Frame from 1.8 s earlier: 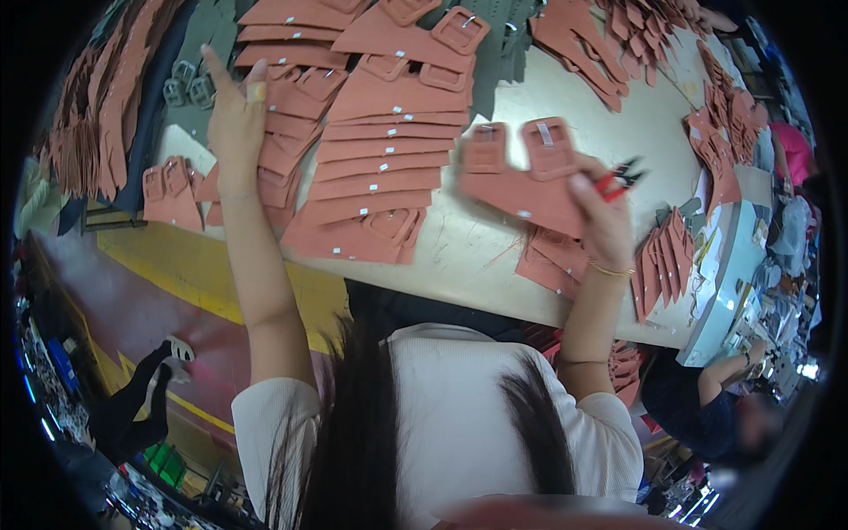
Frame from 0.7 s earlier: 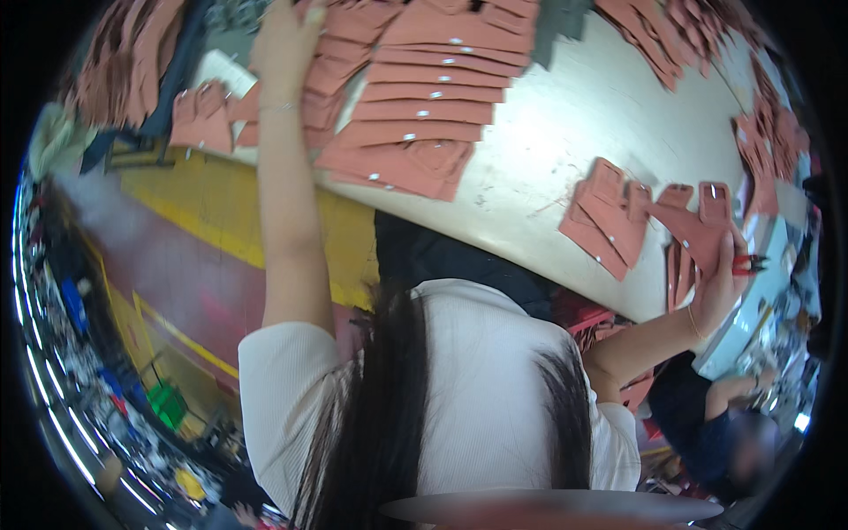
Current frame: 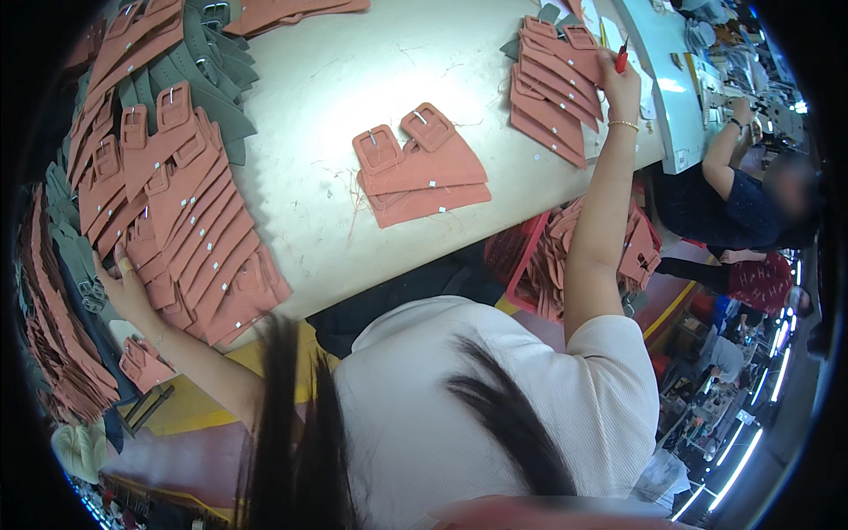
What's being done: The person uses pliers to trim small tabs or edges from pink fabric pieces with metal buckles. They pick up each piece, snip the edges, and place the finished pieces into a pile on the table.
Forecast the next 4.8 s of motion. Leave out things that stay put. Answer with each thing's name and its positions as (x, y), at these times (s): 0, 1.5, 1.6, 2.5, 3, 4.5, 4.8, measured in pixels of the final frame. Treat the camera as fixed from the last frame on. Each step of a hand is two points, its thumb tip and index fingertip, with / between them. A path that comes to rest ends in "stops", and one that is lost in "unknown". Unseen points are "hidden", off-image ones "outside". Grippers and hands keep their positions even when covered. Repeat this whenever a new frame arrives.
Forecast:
red-handled thread snips: (621, 58) (492, 84) (478, 75) (375, 186) (393, 171) (403, 134) (444, 114)
pink double-buckle piece: (564, 50) (550, 32) stops
pink double-buckle piece: (419, 162) (407, 148) (377, 157) (365, 197) (361, 193) (299, 197) (297, 201)
left hand: (119, 248)/(96, 253) (311, 168)/(285, 111) (322, 177)/(278, 115) (351, 228)/(330, 164) (337, 217)/(315, 153) (314, 197)/(273, 151) (308, 199)/(265, 149)
right hand: (600, 52)/(604, 49) (445, 104)/(458, 89) (446, 92)/(459, 75) (386, 206)/(382, 171) (379, 203)/(392, 150) (382, 164)/(397, 107) (411, 147)/(437, 87)

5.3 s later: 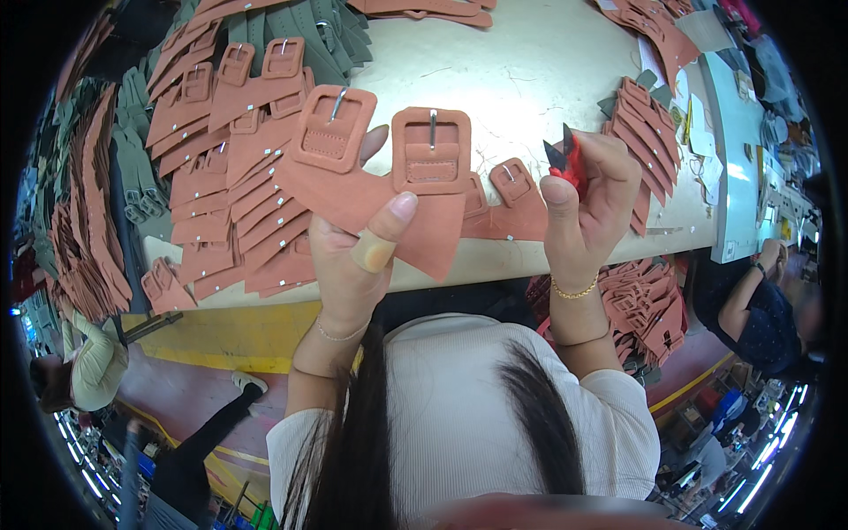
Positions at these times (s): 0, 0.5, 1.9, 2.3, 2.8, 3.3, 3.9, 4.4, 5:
red-handled thread snips: (566, 162) (474, 175) (535, 185) (506, 192) (523, 140) (503, 163) (515, 145) (467, 202) (503, 158)
pink double-buckle piece: (378, 189) (369, 192) (384, 172) (401, 178) (404, 175) (414, 179) (411, 173) (409, 165) (407, 158)
left hand: (410, 196)/(370, 133) (413, 198)/(380, 141) (367, 181)/(376, 129) (369, 172)/(380, 131) (404, 171)/(417, 161) (409, 173)/(420, 165) (402, 164)/(420, 160) (395, 133)/(408, 154) (380, 127)/(400, 136)
right hand: (528, 179)/(573, 135) (464, 195)/(487, 156) (466, 184)/(480, 170) (486, 169)/(475, 127) (476, 169)/(499, 115) (500, 184)/(504, 148) (512, 169)/(519, 131) (472, 223)/(467, 178) (506, 169)/(508, 142)

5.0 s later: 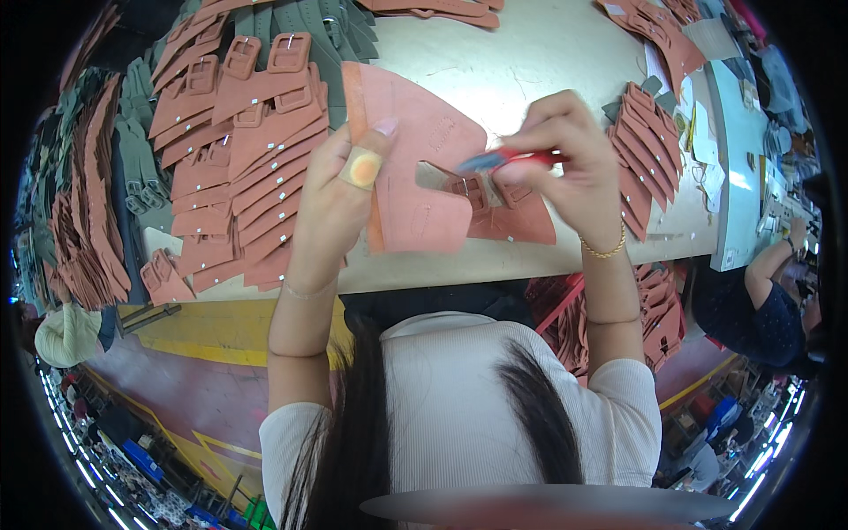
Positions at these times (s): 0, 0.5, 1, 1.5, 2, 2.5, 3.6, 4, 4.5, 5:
red-handled thread snips: (506, 159) (575, 152) (580, 144) (581, 130) (583, 78) (582, 80) (580, 82) (581, 82) (576, 85) (576, 88)
pink double-buckle piece: (411, 156) (486, 186) (476, 171) (493, 158) (547, 109) (545, 108) (547, 111) (546, 111) (542, 117) (539, 118)
left hand: (385, 125)/(404, 134) (457, 205)/(463, 157) (429, 178)/(405, 123) (441, 189)/(413, 133) (433, 257)/(436, 230) (219, 464)/(273, 512) (225, 479)/(227, 507) (243, 480)/(237, 491) (293, 234)/(279, 186) (287, 152)/(263, 110)
right hand: (509, 170)/(512, 144) (518, 150)/(489, 141) (519, 144)/(492, 132) (534, 135)/(525, 120) (564, 86)/(560, 82) (561, 86)/(561, 79) stops

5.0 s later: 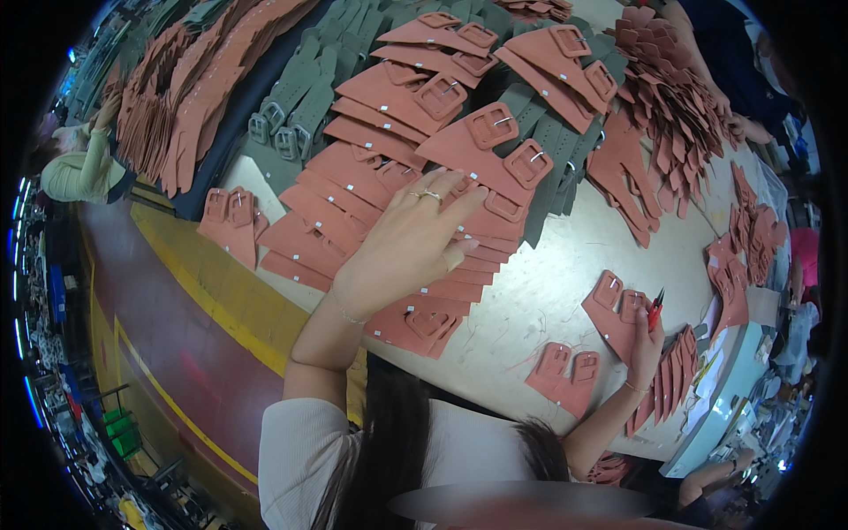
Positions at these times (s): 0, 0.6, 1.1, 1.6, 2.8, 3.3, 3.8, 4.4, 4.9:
red-handled thread snips: (655, 311) (652, 312) (652, 312) (650, 308) (609, 282) (653, 321) (674, 350) (604, 370) (684, 384)
pink double-buckle piece: (615, 315) (609, 319) (605, 320) (605, 310) (520, 247) (218, 219) (253, 225) stops
pink double-buckle piece: (563, 379) (563, 379) (563, 379) (563, 379) (563, 379) (563, 379) (563, 379) (571, 383) (641, 402)
pink double-buckle piece: (563, 64) (563, 64) (563, 64) (565, 67) (438, 236) (241, 221) hidden hidden hidden
left hand: (469, 243)/(479, 192) (459, 231)/(470, 184) (426, 192)/(433, 166) (531, 71)/(515, 75) (501, 267)/(476, 213) (211, 199)/(210, 189) (195, 196)/(169, 201) (495, 254)/(493, 210) (578, 352)/(574, 276)
right hand: (643, 308)/(642, 299) (640, 309)/(638, 301) (639, 308)/(638, 301) (640, 303)/(640, 296) (579, 287)/(582, 248) (635, 321)/(631, 298) (670, 356)/(661, 338) (579, 377)/(595, 375) (651, 374)/(662, 375)

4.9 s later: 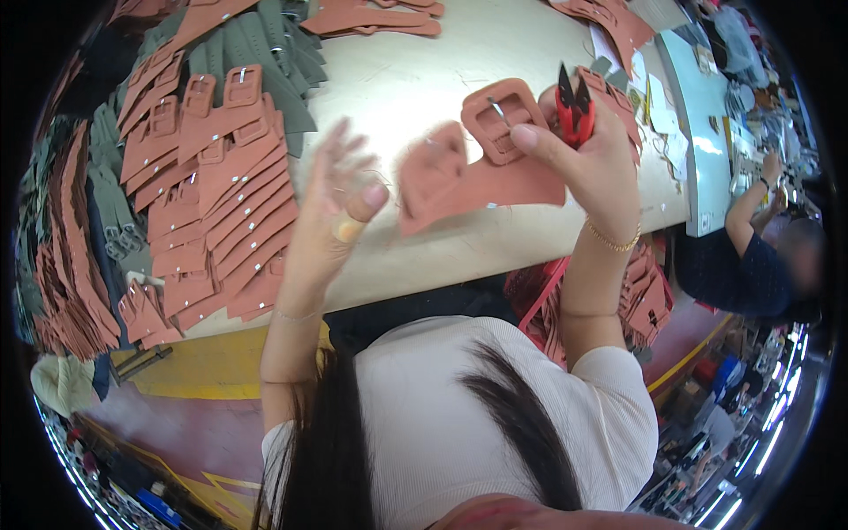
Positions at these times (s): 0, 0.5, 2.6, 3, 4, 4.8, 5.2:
red-handled thread snips: (574, 110) (513, 124) (492, 153) (446, 179) (440, 173) (490, 162) (477, 180)
pink double-buckle piece: (484, 170) (422, 186) (382, 204) (363, 192) (364, 190) (370, 182) (387, 186)
left hand: (395, 179)/(342, 121) (388, 193)/(365, 134) (319, 169)/(353, 139) (380, 200)/(328, 135) (391, 202)/(330, 142) (363, 184)/(332, 133) (396, 206)/(394, 169)
right hand: (504, 130)/(539, 123) (471, 143)/(511, 114) (458, 173)/(467, 117) (444, 197)/(453, 157) (432, 187)/(444, 155) (477, 168)/(450, 116) (435, 196)/(431, 162)

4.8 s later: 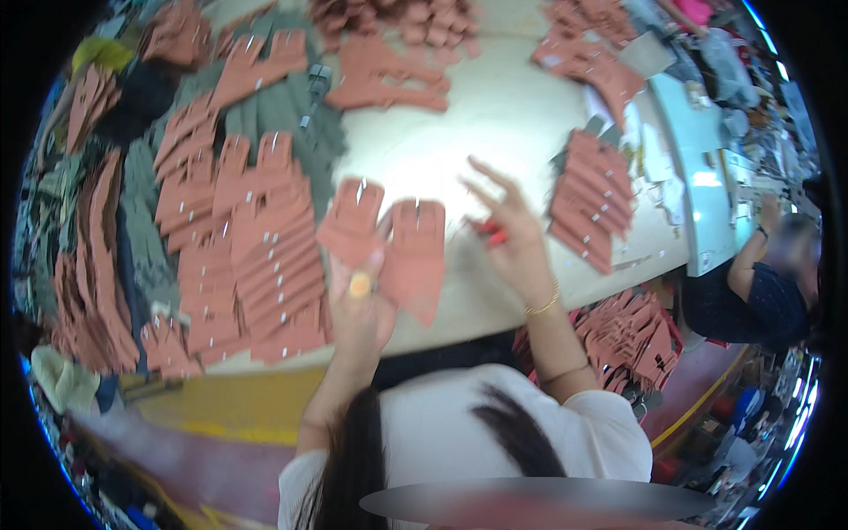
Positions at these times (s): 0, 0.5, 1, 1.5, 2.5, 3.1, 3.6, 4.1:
red-handled thread snips: (490, 231) (479, 247) (479, 215) (455, 233) (468, 225) (439, 258) (441, 257) (480, 216)
pink double-buckle piece: (387, 249) (401, 254) (387, 243) (395, 257) (388, 250) (395, 240) (397, 238) (383, 218)
left hand: (381, 251)/(354, 204) (408, 271)/(407, 238) (371, 240)/(386, 230) (378, 249)/(393, 243) (377, 234)/(395, 239) (382, 220)/(399, 229) (385, 217)/(400, 230) (387, 226)/(395, 218)
right hand: (480, 236)/(454, 192) (442, 262)/(439, 233) (470, 234)/(468, 195) (453, 255)/(448, 217) (460, 252)/(456, 209) (443, 279)/(431, 242) (442, 278)/(433, 242) (469, 254)/(455, 201)

